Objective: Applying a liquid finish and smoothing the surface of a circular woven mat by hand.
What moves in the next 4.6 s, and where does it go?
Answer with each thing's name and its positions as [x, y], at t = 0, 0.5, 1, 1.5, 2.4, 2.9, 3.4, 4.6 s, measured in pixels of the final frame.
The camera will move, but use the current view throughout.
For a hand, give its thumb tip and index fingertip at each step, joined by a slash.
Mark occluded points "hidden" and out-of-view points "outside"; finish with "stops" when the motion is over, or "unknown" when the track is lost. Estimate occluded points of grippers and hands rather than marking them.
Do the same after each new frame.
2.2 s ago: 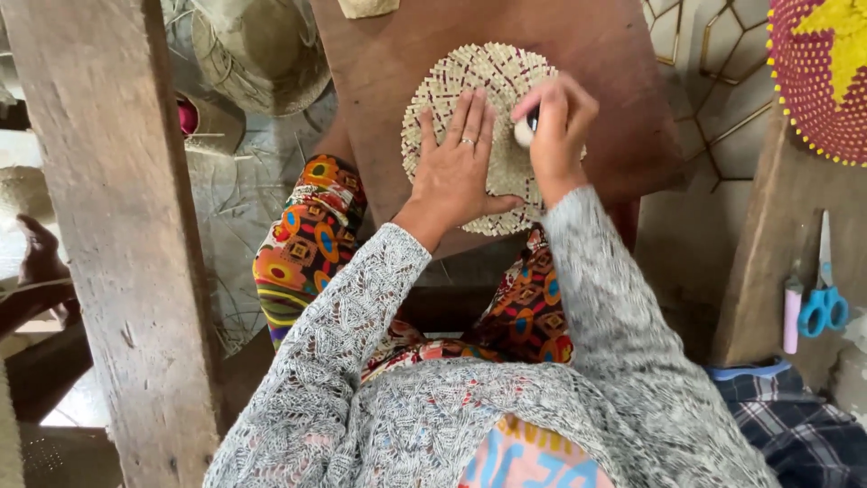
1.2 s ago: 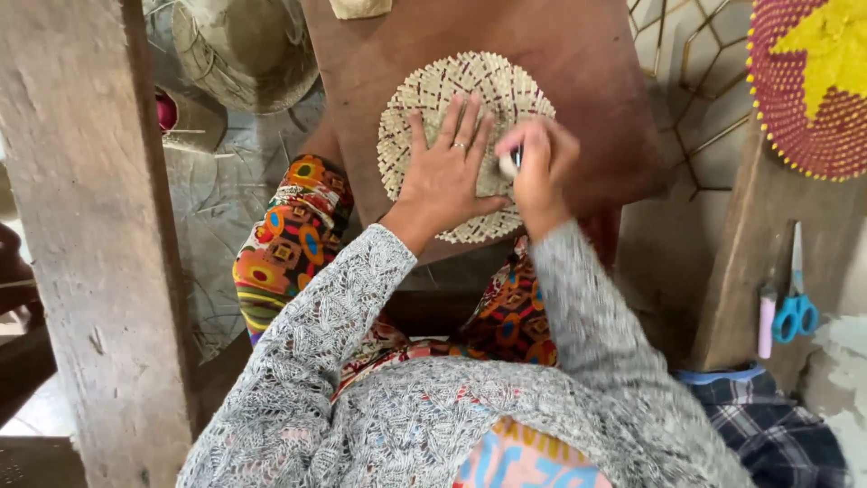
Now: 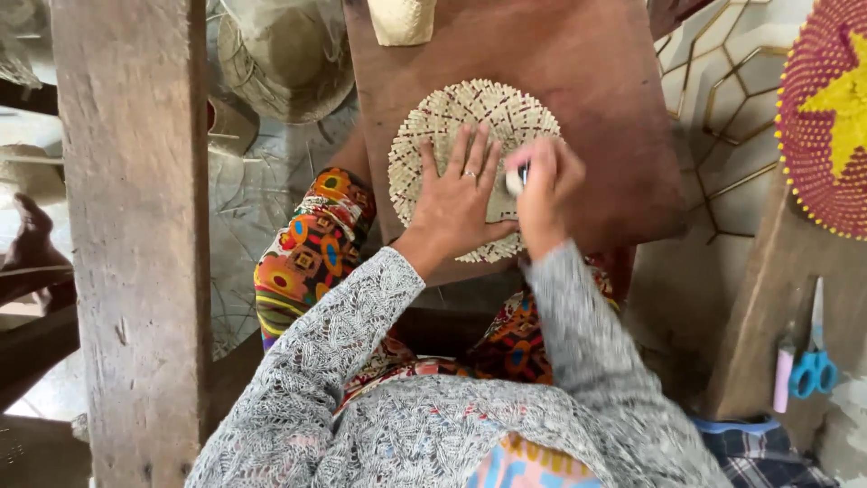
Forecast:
round cream woven mat with purple pattern: [475, 171] [478, 167] [474, 183] [470, 177] [495, 165] [501, 175] stops
small dark glass bottle with white cap: [523, 175] [521, 172] [527, 226] [519, 187] [542, 227] [522, 231] [504, 194] [508, 182]
left hand: [520, 231]/[500, 146] [520, 227]/[497, 145] [484, 205]/[459, 123] [507, 243]/[474, 171] [452, 215]/[467, 136] [497, 261]/[484, 177] stops
right hand: [541, 145]/[514, 168] [537, 141]/[512, 166] [549, 201]/[517, 213] [544, 159]/[515, 181] [561, 196]/[530, 214] [552, 206]/[515, 219] [516, 165]/[493, 189] [524, 152]/[497, 175]

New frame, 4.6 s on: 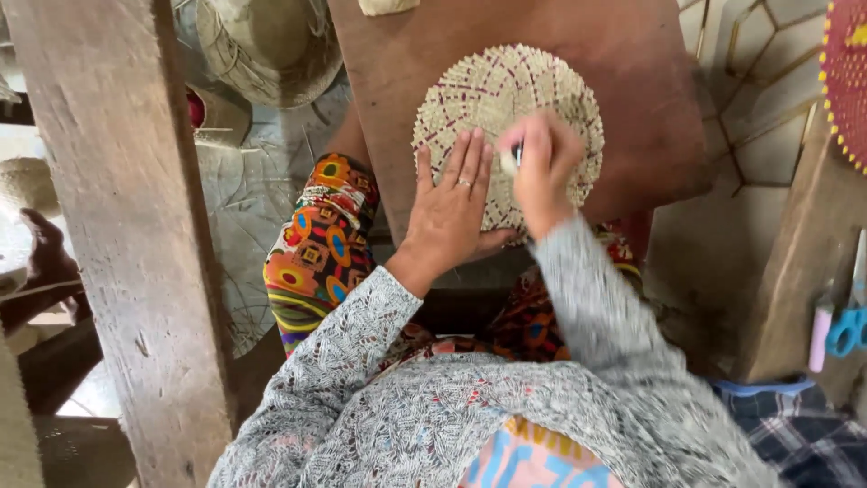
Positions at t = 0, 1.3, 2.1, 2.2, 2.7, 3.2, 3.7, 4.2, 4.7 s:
small dark glass bottle with white cap: [516, 156] [564, 180] [517, 205] [525, 171] [523, 186] [521, 203] [501, 215] [514, 187] [551, 173]
left hand: [513, 237]/[488, 147] [507, 204]/[485, 140] [518, 219]/[495, 137] [521, 220]/[496, 137] [521, 222]/[496, 137] [521, 225]/[495, 139] [518, 238]/[497, 142] [521, 234]/[498, 139] [531, 222]/[499, 128]
right hand: [532, 122]/[504, 149] [609, 162]/[573, 164] [527, 171]/[498, 193] [537, 138]/[508, 165] [538, 154]/[507, 177] [538, 171]/[507, 190] [521, 170]/[493, 191] [537, 153]/[504, 177] [573, 142]/[536, 163]

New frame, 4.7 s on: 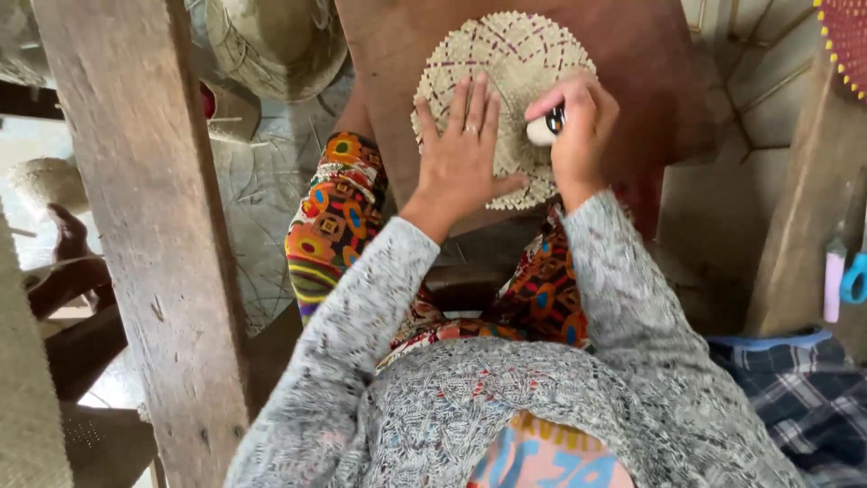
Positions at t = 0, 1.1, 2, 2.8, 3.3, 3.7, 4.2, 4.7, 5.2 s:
small dark glass bottle with white cap: [549, 125] [535, 162] [539, 116] [536, 154] [518, 151] [518, 146] [506, 161] [536, 133] [530, 154]
right hand: [569, 90]/[533, 116] [550, 127]/[518, 153] [546, 78]/[520, 111] [554, 105]/[522, 135] [522, 105]/[503, 141] [528, 109]/[502, 136] [516, 120]/[493, 147] [549, 100]/[517, 124] [544, 121]/[516, 149]

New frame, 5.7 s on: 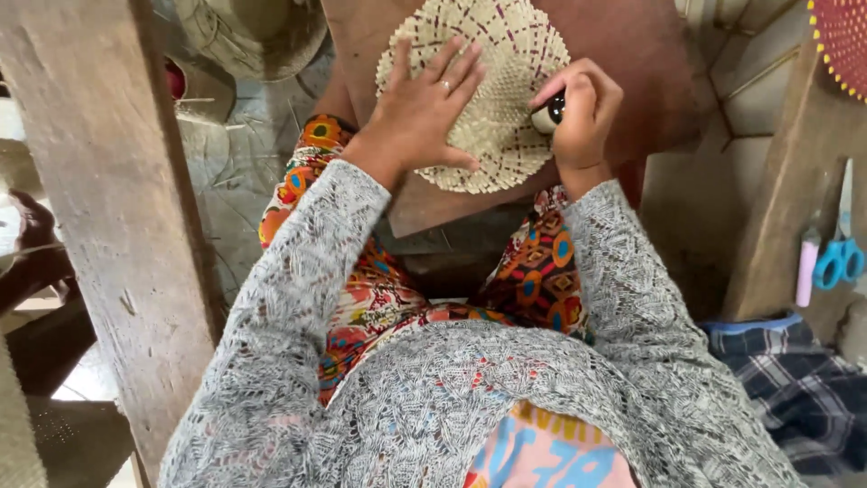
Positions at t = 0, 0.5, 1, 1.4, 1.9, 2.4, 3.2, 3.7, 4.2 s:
round cream woven mat with purple pattern: [473, 91] [470, 96] [469, 92] [472, 88] [469, 101] [466, 111] [448, 112] [458, 112] [447, 113]
small dark glass bottle with white cap: [551, 111] [548, 66] [528, 51] [511, 139] [524, 56] [510, 66] [499, 62] [529, 143] [499, 58]
left hand: [490, 171]/[486, 65] [522, 169]/[484, 66] [508, 175]/[484, 63] [510, 192]/[470, 108] [499, 211]/[470, 119] [512, 207]/[469, 126] [501, 170]/[456, 92] [508, 173]/[476, 89] [507, 171]/[470, 88]
right hand: [574, 73]/[540, 99] [575, 28]/[538, 62] [555, 13]/[519, 45] [532, 97]/[498, 126] [537, 3]/[514, 42] [522, 34]/[498, 70] [514, 20]/[492, 63] [549, 108]/[515, 131] [514, 19]/[489, 54]

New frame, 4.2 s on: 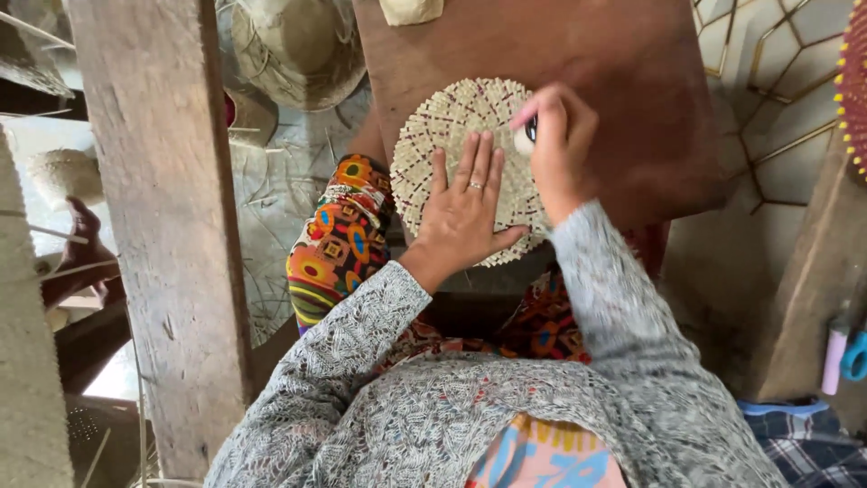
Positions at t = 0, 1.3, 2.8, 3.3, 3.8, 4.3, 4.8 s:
round cream woven mat with purple pattern: [475, 171] [559, 151] [508, 162] [503, 157] [503, 164] [510, 166] [512, 169]
small dark glass bottle with white cap: [530, 133] [674, 296] [566, 137] [589, 135] outside outside outside
left hand: [530, 230]/[499, 149] [494, 176]/[479, 129] [549, 236]/[518, 157] [546, 246]/[512, 163] [575, 228]/[567, 164] [476, 251]/[488, 222] [451, 251]/[435, 196]
right hand: [546, 101]/[520, 128] [720, 281]/[690, 282] [584, 115]/[553, 132] [610, 103]/[583, 128] [805, 256]/outside outside outside

